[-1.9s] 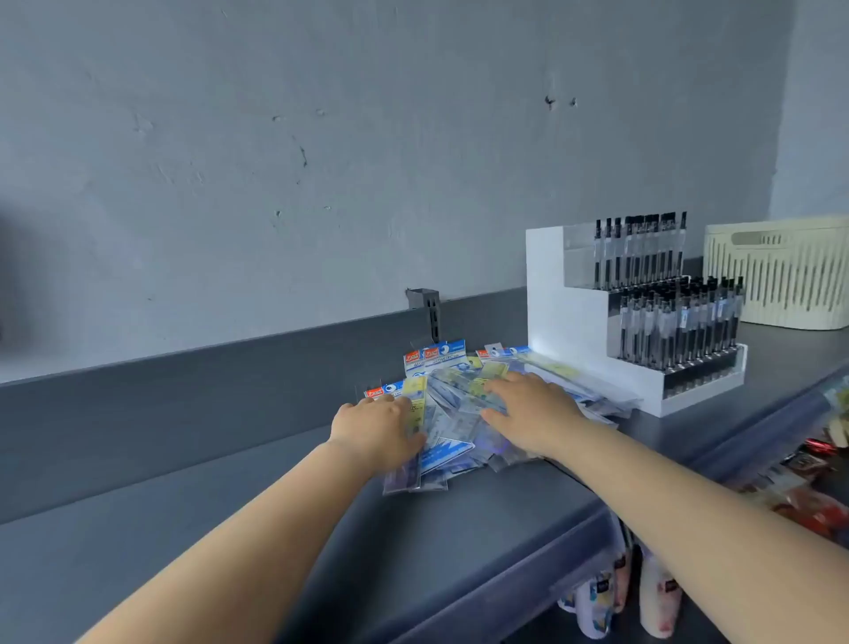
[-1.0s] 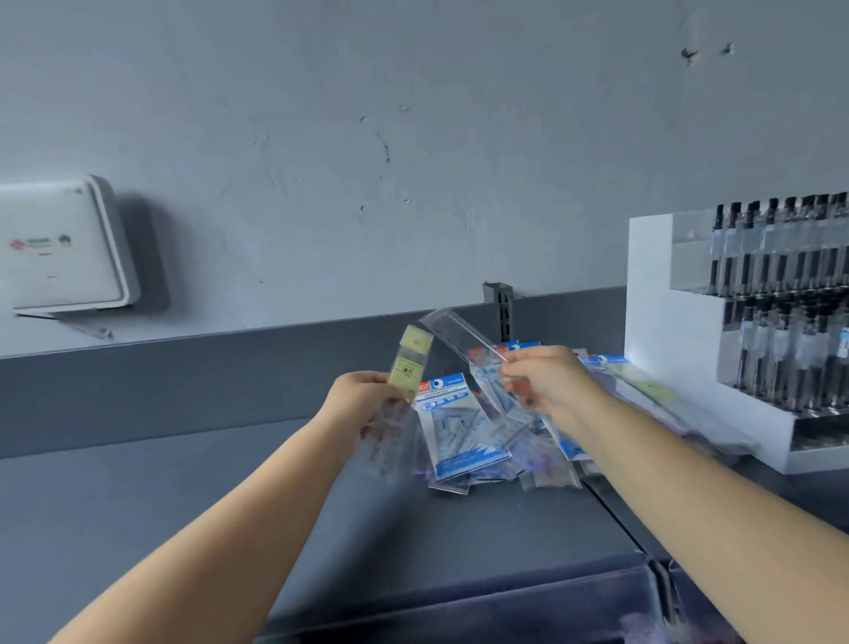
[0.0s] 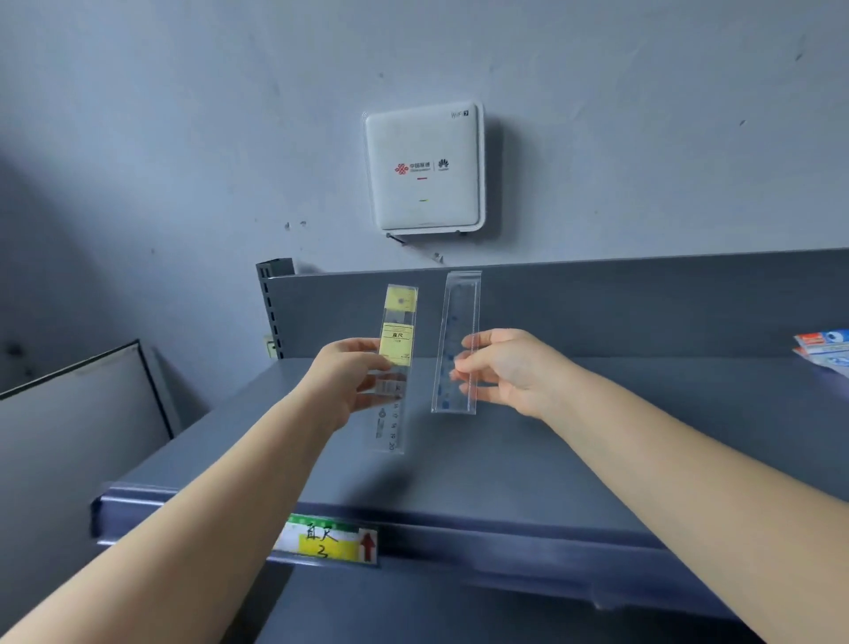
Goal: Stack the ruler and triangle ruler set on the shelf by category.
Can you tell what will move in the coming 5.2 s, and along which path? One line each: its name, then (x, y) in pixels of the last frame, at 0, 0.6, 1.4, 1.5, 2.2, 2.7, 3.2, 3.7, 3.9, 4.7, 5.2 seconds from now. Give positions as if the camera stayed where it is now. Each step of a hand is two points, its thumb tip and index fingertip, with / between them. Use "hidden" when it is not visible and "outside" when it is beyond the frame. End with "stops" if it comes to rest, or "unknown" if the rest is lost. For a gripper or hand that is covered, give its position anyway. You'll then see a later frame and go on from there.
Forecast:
clear ruler with yellow label: (393, 369) (353, 408) (353, 408) (353, 408) (353, 408) (353, 408) (353, 408) (353, 408) (353, 408) hidden hidden
plain clear ruler: (458, 343) (376, 410) (376, 410) (376, 410) (376, 410) (376, 410) (376, 410) (376, 410) (376, 410) (376, 410) hidden
clear ruler with yellow label: hidden hidden hidden hidden outside outside outside (806, 314) (645, 329) (317, 373) (362, 425)
clear ruler with yellow label: hidden hidden hidden hidden outside outside outside outside (753, 335) (367, 368) (392, 395)
left hand: (386, 371)/(394, 352) (332, 364)/(333, 341) (645, 368)/(638, 347) (716, 375)/(706, 348) outside outside outside (789, 348)/(791, 326) (636, 371)/(639, 345) (323, 395)/(321, 378) (381, 381)/(376, 354)
right hand: (456, 372)/(458, 349) (385, 378)/(414, 345) (727, 367)/(726, 343) (809, 374)/(803, 348) outside outside outside outside (744, 375)/(744, 330) (372, 401)/(378, 363) (441, 380)/(444, 356)

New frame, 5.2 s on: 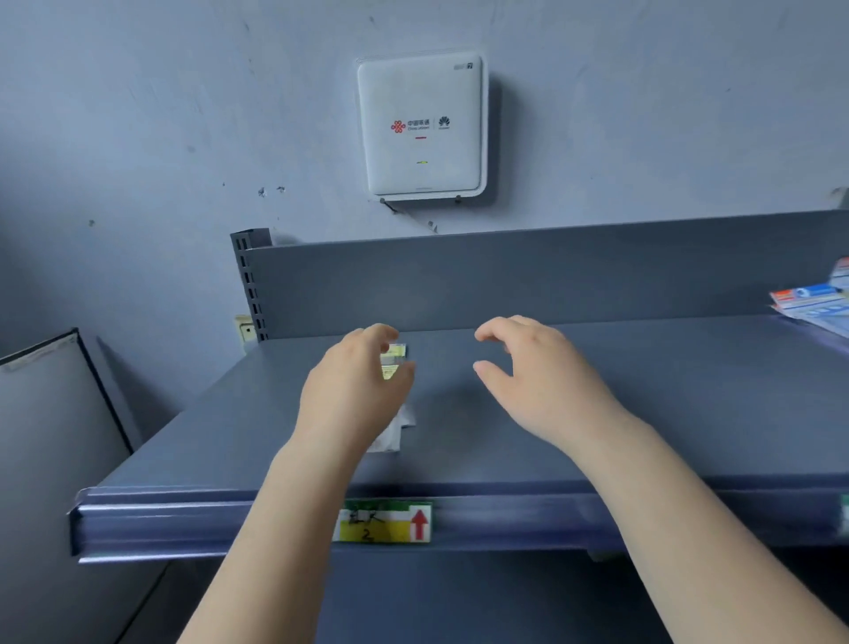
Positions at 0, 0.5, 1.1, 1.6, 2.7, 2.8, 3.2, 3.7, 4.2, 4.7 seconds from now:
clear ruler with yellow label: (389, 364) (367, 391) stops
triangle ruler set in blue packet: outside outside outside outside outside outside outside outside (805, 293) (748, 381)
purple-tinted ruler: hidden hidden hidden outside outside outside outside outside outside (656, 307)
left hand: (406, 351)/(394, 324) (742, 343)/(712, 305) outside outside/(826, 310) outside outside outside outside (816, 316)/(809, 310) (574, 349)/(554, 335)
right hand: (478, 345)/(473, 321) (815, 336)/(797, 316) outside outside outside outside outside outside outside (698, 334)/(689, 292)

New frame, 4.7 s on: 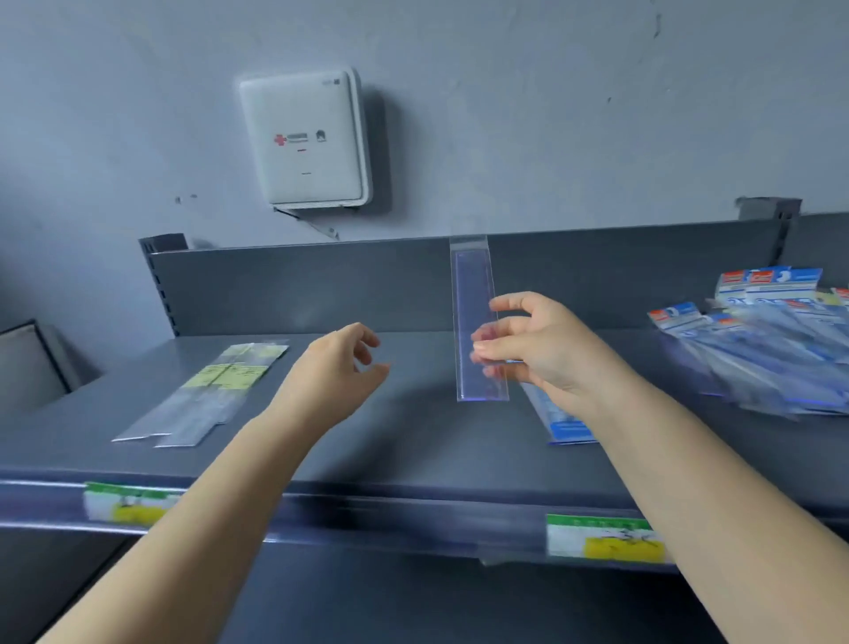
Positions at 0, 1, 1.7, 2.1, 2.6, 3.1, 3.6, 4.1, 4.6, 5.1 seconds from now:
purple-tinted ruler: (476, 320) (235, 392) stops
clear ruler with blue dots: hidden hidden hidden hidden hidden hidden (735, 376) (746, 383) (565, 277) (224, 338)
clear ruler with blue dots: hidden hidden hidden hidden hidden outside outside outside (659, 290) (286, 334)
left hand: (387, 357)/(376, 343) (212, 361)/(216, 340) (595, 357)/(587, 330) (793, 369)/(772, 344) outside/(847, 339) outside/(777, 333) (807, 364)/(788, 358) (794, 373)/(754, 365) (564, 323)/(580, 308) (213, 384)/(214, 360)
right hand: (473, 349)/(482, 307) (291, 353)/(310, 331) (659, 361)/(664, 332) outside outside outside outside outside (651, 363)/(667, 319) (263, 402)/(278, 342)

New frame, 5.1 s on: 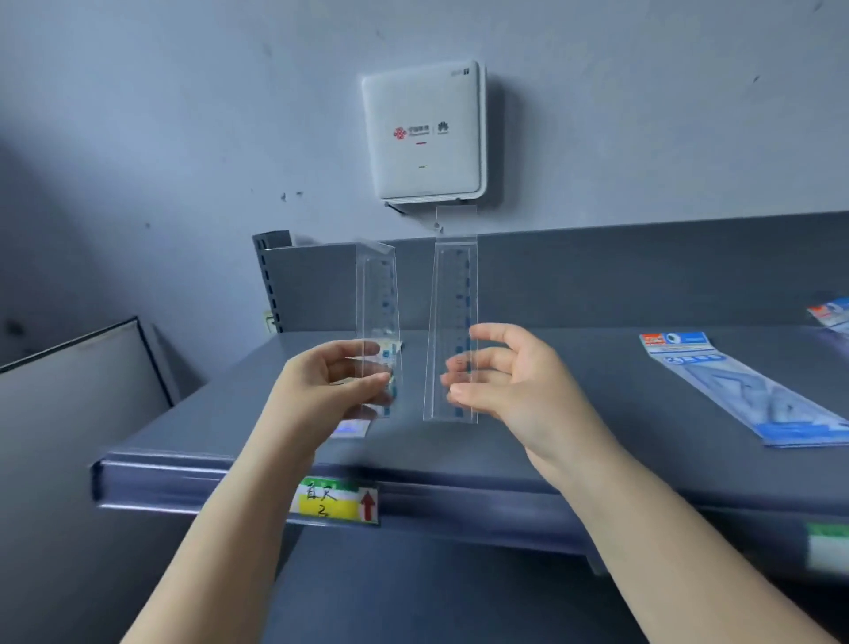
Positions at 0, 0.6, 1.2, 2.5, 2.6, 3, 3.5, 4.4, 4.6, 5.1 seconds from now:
clear ruler with blue dots: (378, 331) (344, 392) (344, 392) hidden hidden hidden hidden hidden hidden hidden
clear ruler with blue dots: (454, 325) (362, 386) (362, 386) (362, 386) (362, 386) (362, 386) (362, 386) (362, 386) hidden hidden
triangle ruler set in blue packet: hidden hidden hidden outside outside outside outside (750, 384) stops
clear ruler with yellow label: outside outside outside outside outside outside outside (614, 317) (480, 326) (359, 373)
left hand: (386, 375)/(385, 351) (331, 354)/(324, 332) (673, 335)/(664, 309) outside outside outside outside (495, 360)/(483, 331) (379, 356)/(372, 330) (279, 362)/(273, 332)
right hand: (450, 395)/(460, 332) (381, 362)/(398, 325) (738, 350)/(732, 328) outside outside outside outside (615, 369)/(619, 326) (471, 375)/(475, 335) (327, 364)/(380, 323)

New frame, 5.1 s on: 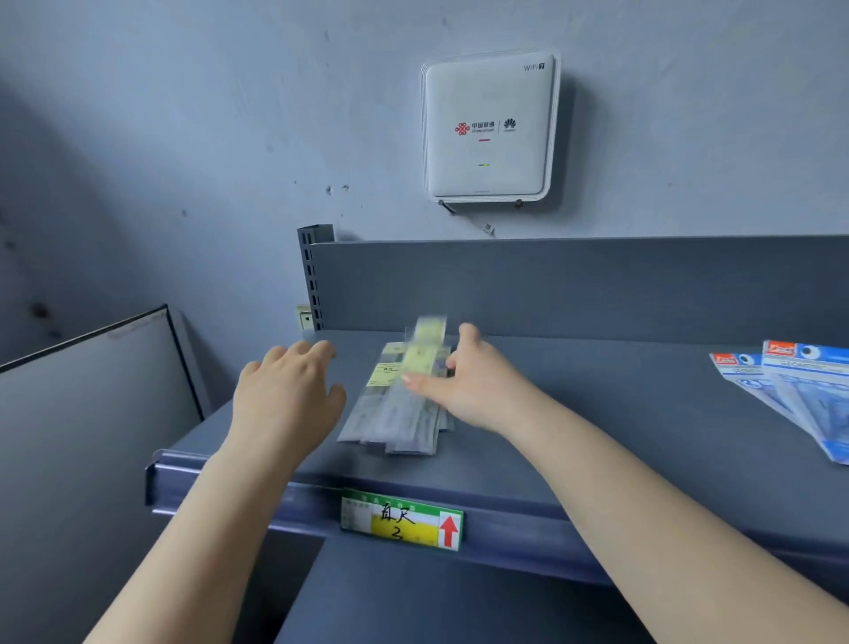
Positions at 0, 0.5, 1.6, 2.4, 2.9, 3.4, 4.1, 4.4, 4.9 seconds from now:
clear ruler with yellow label: (414, 380) (406, 397) (406, 397) (406, 397) (406, 397) (406, 397) (406, 397) (406, 397) hidden
triangle ruler set in blue packet: hidden hidden outside outside outside (794, 391) stops
purple-tinted ruler: hidden hidden hidden outside outside outside (485, 342) (420, 323) (421, 390)
left hand: (339, 367)/(331, 334) (556, 344)/(543, 319) outside outside outside (764, 370)/(744, 350) (402, 371)/(392, 345) (341, 373)/(335, 348) (400, 356)/(392, 337)
right hand: (398, 374)/(446, 331) (638, 361)/(643, 335) outside outside outside outside (493, 370)/(495, 329) (415, 348)/(431, 312) (472, 344)/(470, 317)

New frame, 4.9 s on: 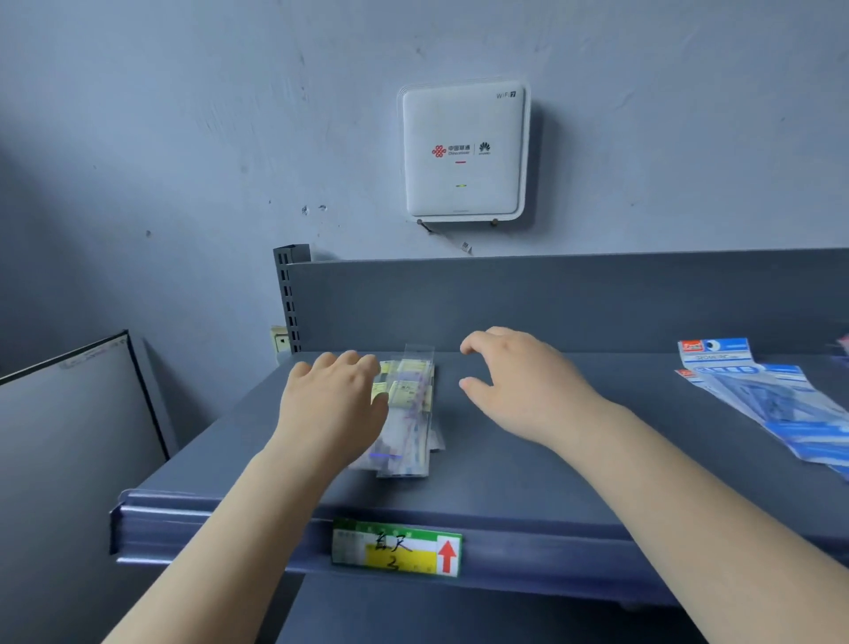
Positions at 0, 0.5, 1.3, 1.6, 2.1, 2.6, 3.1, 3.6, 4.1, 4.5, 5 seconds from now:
triangle ruler set in blue packet: outside outside outside outside outside outside outside (727, 394) (738, 365) stops
triangle ruler set in blue packet: hidden hidden outside outside outside outside outside outside (764, 404) stops
left hand: (386, 376)/(377, 357) (612, 356)/(591, 334) outside outside outside outside outside (774, 381)/(722, 338) outside outside outside
right hand: (460, 361)/(456, 334) (702, 346)/(686, 322) outside outside outside outside outside outside outside outside outside

